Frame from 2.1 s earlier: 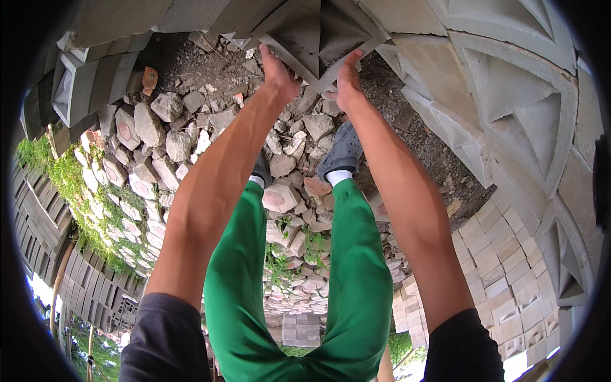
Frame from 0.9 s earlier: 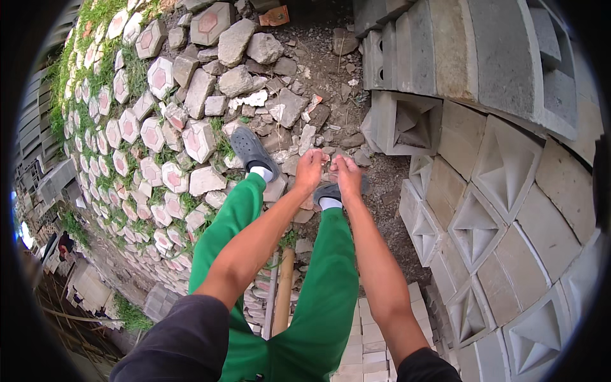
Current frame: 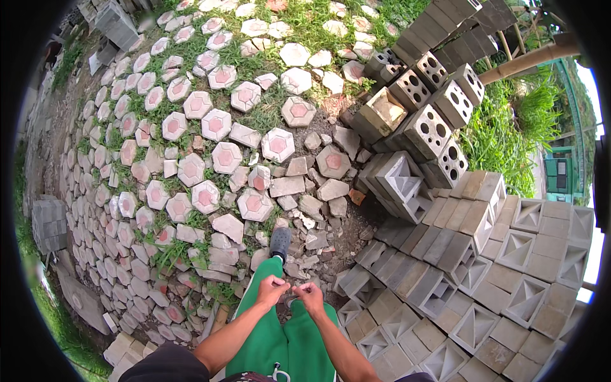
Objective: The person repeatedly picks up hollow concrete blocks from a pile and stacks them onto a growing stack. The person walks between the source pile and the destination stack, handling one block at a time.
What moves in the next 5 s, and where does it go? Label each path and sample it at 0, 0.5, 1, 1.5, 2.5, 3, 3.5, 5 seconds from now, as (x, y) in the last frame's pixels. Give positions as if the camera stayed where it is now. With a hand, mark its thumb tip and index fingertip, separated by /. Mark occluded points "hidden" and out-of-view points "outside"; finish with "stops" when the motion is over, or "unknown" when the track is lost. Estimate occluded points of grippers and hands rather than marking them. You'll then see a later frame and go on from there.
left hand: (289, 285)/(283, 284) (261, 275)/(256, 277) (251, 202)/(245, 206) (188, 178)/(196, 181) (94, 107)/(97, 109) (87, 83)/(84, 91) (66, 83)/(67, 86) (38, 133)/(41, 133)
right hand: (294, 287)/(300, 289) (290, 252)/(302, 256) (294, 176)/(312, 183) (222, 123)/(239, 138) (110, 83)/(112, 88) (92, 69)/(95, 74) (73, 77)/(76, 82) (43, 120)/(44, 118)

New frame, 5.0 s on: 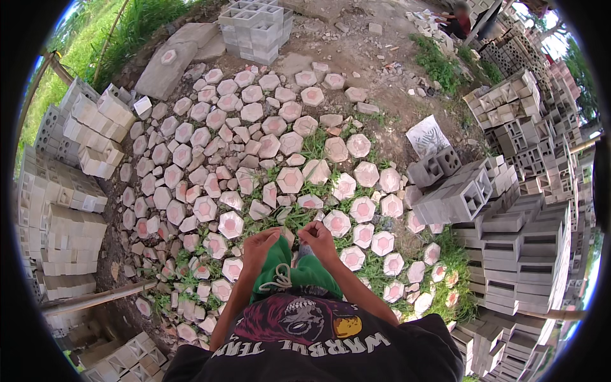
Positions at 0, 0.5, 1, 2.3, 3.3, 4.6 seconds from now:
left hand: (275, 235)/(277, 231) (261, 174)/(252, 176) (242, 150)/(248, 164) (261, 50)/(256, 50) (263, 19)/(261, 22) outside
right hand: (301, 231)/(304, 230) (278, 177)/(284, 180) (279, 146)/(280, 158) (269, 54)/(274, 57) (273, 15)/(273, 21) outside

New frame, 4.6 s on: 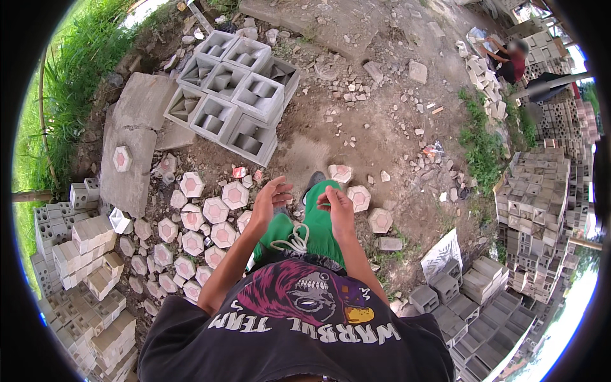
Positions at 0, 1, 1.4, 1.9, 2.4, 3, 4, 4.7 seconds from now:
dark square concrete breeze block with star pattern: (280, 76) (280, 76) (280, 76) (280, 76) (280, 76) (282, 83) (290, 81) (291, 81)
left hand: (272, 182)/(285, 179) (313, 71)/(320, 86) (317, 38)/(320, 46) (285, 49)/(290, 55) (294, 77)/(296, 81) (290, 91)/(289, 103) (302, 103)/(298, 102) (294, 105)/(292, 102)
right hand: (330, 187)/(323, 196) (348, 75)/(345, 77) (338, 40)/(336, 42) (306, 34)/(305, 37) (296, 54)/(297, 56) (284, 72)/(277, 69) (283, 61)/(284, 67) (279, 68)/(281, 72)

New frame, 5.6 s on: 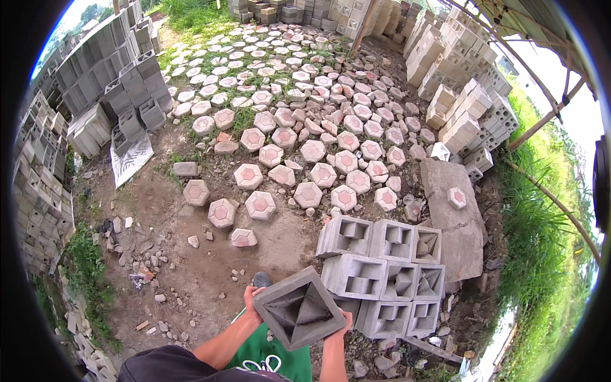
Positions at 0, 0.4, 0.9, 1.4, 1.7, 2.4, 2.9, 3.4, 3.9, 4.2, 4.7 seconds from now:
dark square concrete breeze block with star pattern: (299, 308) (270, 264) (257, 198) (262, 108) (261, 86) (247, 47) (249, 34) (257, 20) (263, 11) (266, 6) outside
left hand: (256, 287)/(263, 292) (208, 254)/(222, 254) (204, 196)/(216, 194) (219, 116)/(223, 116) (215, 95)/(227, 93) (210, 59)/(220, 56) (217, 43)/(225, 40) (229, 24)/(236, 23) (239, 13)/(244, 12) (245, 6)/(251, 6) (251, 1)/(258, 2)
right hand: (345, 312)/(335, 307) (333, 256)/(313, 254) (311, 183)/(297, 184) (308, 102)/(295, 103) (304, 81)/(292, 82) (281, 33)/(273, 35) (276, 24)/(270, 26) (281, 16)/(277, 16) (285, 6)/(279, 7) (287, 1)/(282, 2) outside

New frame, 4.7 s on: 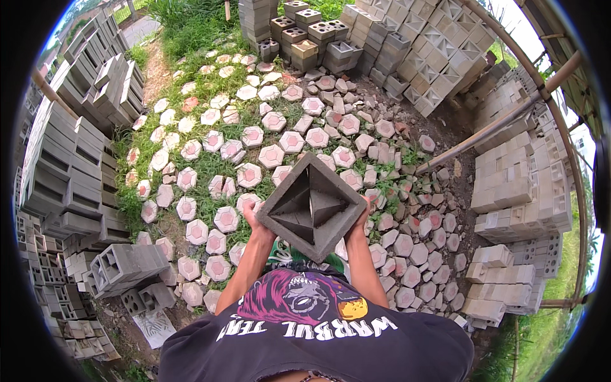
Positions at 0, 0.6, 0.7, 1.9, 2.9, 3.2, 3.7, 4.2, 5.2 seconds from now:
dark square concrete breeze block with star pattern: (311, 206) (336, 108) (336, 104) (386, 47) (420, 43) (421, 46) (415, 71) (406, 79) (403, 76)
left hand: (253, 200)/(273, 193) (289, 103)/(302, 106) (292, 97)/(305, 101) (355, 45)/(362, 51) (402, 51)/(405, 53) (403, 56)/(405, 58) (399, 78)/(400, 79) (390, 83)/(393, 84) (385, 80)/(388, 81)
right hand: (362, 194)/(350, 196) (378, 121)/(366, 117) (378, 118)/(366, 113) (410, 68)/(406, 65) (439, 71)/(434, 71) (438, 69)/(432, 69) (426, 90)/(421, 89) (415, 89)/(409, 88) (411, 84)/(407, 83)

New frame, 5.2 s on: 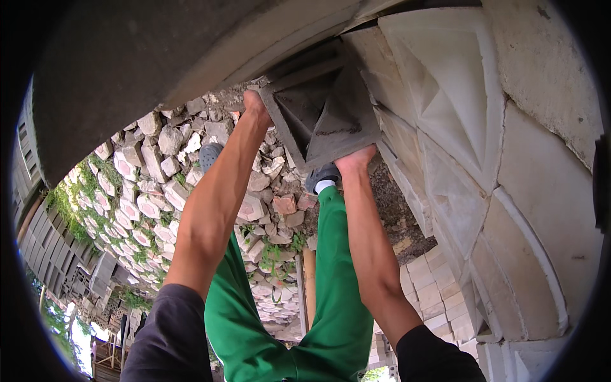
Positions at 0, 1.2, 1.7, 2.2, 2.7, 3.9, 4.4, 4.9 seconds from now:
dark square concrete breeze block with star pattern: (320, 113) (320, 113) (325, 97) (326, 97) (320, 92) (84, 273) (84, 273) hidden
left hand: (257, 84)/(280, 78) (298, 126)/(284, 112) (304, 115)/(287, 96) (302, 107)/(290, 93) (300, 100)/(290, 87) (134, 251)/(149, 264) (134, 319)/(135, 316) (97, 317)/(99, 313)
right hand: (372, 122)/(358, 106) (346, 131)/(359, 128) (354, 124)/(366, 118) (353, 114)/(365, 109) (347, 107)/(342, 102) (133, 236)/(148, 248) (96, 297)/(109, 305) (63, 296)/(65, 297)

